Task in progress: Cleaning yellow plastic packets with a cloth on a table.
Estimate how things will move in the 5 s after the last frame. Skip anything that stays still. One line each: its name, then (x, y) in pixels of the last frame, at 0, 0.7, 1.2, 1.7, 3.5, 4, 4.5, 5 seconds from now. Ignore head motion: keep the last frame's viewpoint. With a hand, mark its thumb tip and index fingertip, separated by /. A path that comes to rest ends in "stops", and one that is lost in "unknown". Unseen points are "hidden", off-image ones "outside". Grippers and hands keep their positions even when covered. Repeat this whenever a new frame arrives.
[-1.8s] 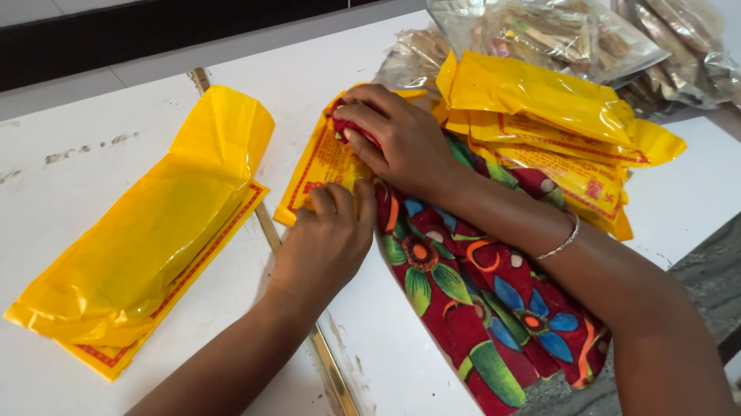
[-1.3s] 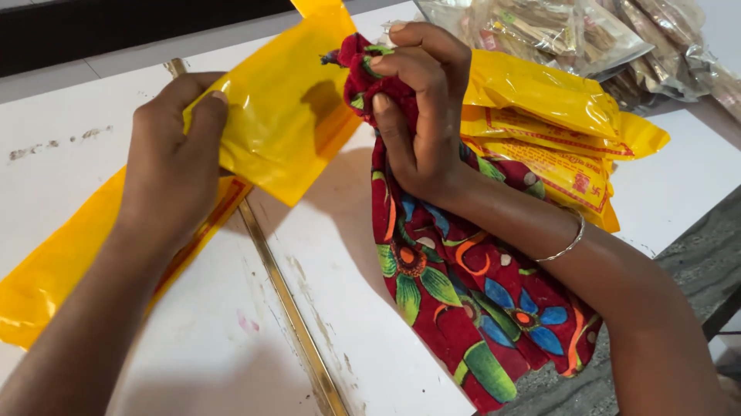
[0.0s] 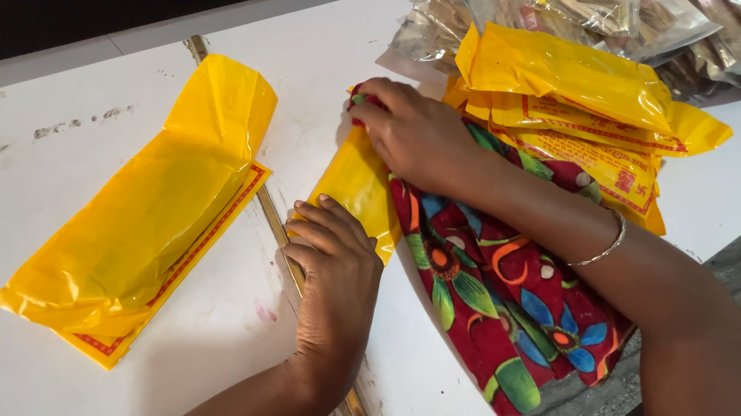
red floral cloth: (498, 277) (495, 286) (501, 274) (518, 298) stops
yellow plastic packet: (359, 191) (360, 169) (356, 175) (369, 154) hidden outside stops
yellow plastic packet with long flap: (145, 214) (145, 214) (145, 214) (145, 214) (145, 214) (145, 214) (145, 214) (164, 203)
left hand: (327, 239)/(319, 195) (335, 236)/(323, 190) (332, 232)/(318, 196) (328, 215)/(303, 184) unknown
right hand: (371, 137)/(354, 114) (361, 176)/(331, 143) (380, 148)/(357, 118) (388, 184)/(388, 160) (364, 271)/(365, 252) stops

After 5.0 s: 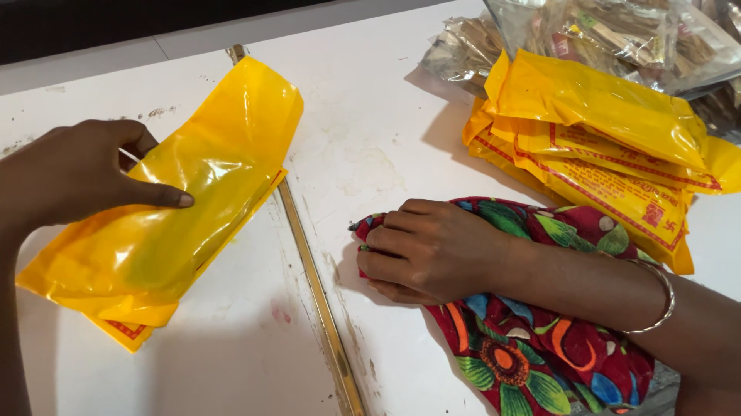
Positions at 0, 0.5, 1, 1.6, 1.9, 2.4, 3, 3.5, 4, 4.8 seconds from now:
red floral cloth: (527, 321) (524, 323) (529, 326) (503, 278) (533, 325) (509, 299) (517, 313) (517, 316) (532, 288) (550, 224)
yellow plastic packet with long flap: (179, 208) (193, 183) (294, 167) (405, 209) (430, 184) (397, 225) (384, 213) (386, 215) (389, 208) (373, 179)
left hand: (181, 206)/(147, 172) (198, 181)/(173, 155) (291, 160)/(273, 130) (384, 259)/(387, 189) (367, 255)/(387, 195) (329, 280)/(312, 208) (349, 283)/(317, 199) (341, 285)/(314, 204) (324, 282)/(318, 215) (261, 204)/(259, 180)
right hand: (375, 281)/(374, 263) (374, 282)/(374, 264) (382, 285)/(372, 261) (416, 360)/(384, 339) (359, 281)/(348, 268) (358, 230)/(343, 191) (365, 248)/(343, 202) (383, 260)/(350, 212) (395, 216)/(378, 174) (408, 246)/(402, 232)

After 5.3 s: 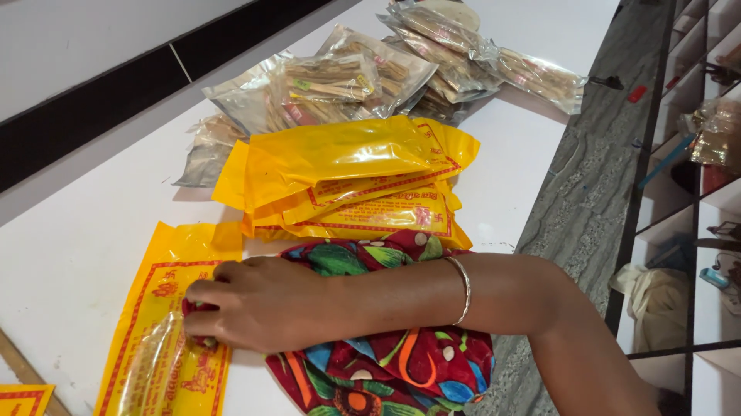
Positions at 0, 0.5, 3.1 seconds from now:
red floral cloth: (376, 341) (372, 344) (372, 395)
yellow plastic packet with long flap: (168, 341) (117, 350) (189, 356)
right hand: (221, 335)/(194, 329) (226, 310)/(202, 300) outside

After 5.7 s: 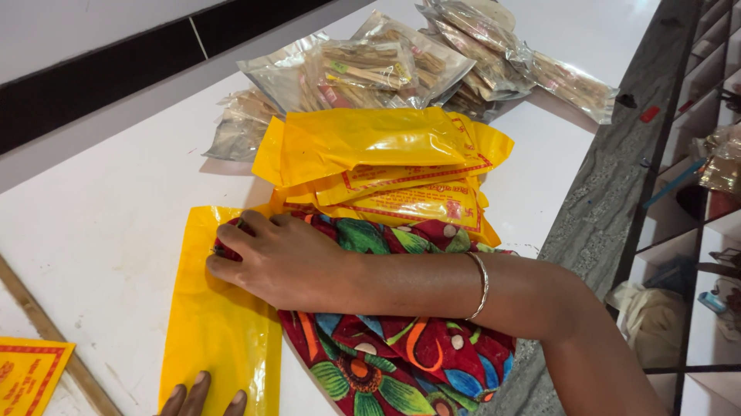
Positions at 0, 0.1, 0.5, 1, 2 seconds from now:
yellow plastic packet with long flap: (220, 324) (222, 325) (221, 324) (229, 314) (227, 351)
right hand: (244, 278)/(222, 261) (243, 279)/(221, 262) (242, 279)/(220, 262) (248, 275)/(216, 266) (246, 260)/(223, 248)

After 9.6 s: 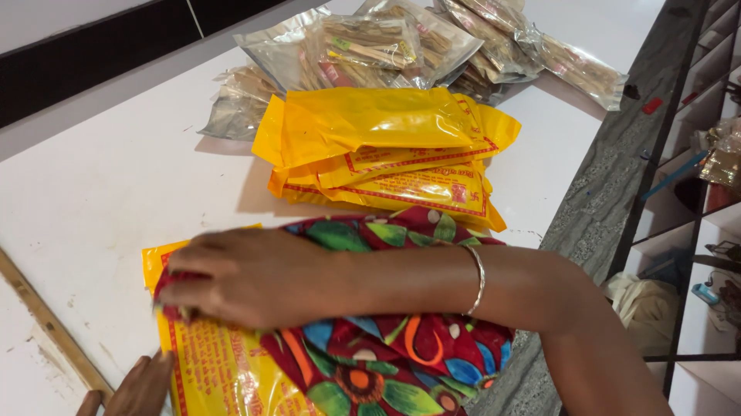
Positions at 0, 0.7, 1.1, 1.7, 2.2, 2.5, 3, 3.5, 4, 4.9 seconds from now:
red floral cloth: (376, 335) (385, 312) (400, 296) (380, 312) (374, 305) (371, 307) (372, 321) (356, 384) (376, 342) (371, 331)
yellow plastic packet with red print: (232, 347) (231, 328) (227, 327) (226, 341) (173, 330) (64, 328) (151, 338) (212, 345) (228, 346) (226, 334)
left hand: (149, 413)/(144, 381) (190, 392)/(184, 356) (185, 412)/(187, 372) outside/(191, 378) outside/(129, 386) outside/(82, 407) outside/(199, 408) outside outside outside
right hand: (198, 318)/(178, 308) outside/(230, 403) outside (246, 262)/(222, 265) (242, 238)/(208, 226) (237, 238)/(192, 215) (224, 222)/(205, 186) (201, 412)/(177, 410) (233, 313)/(189, 315) (240, 315)/(188, 309)

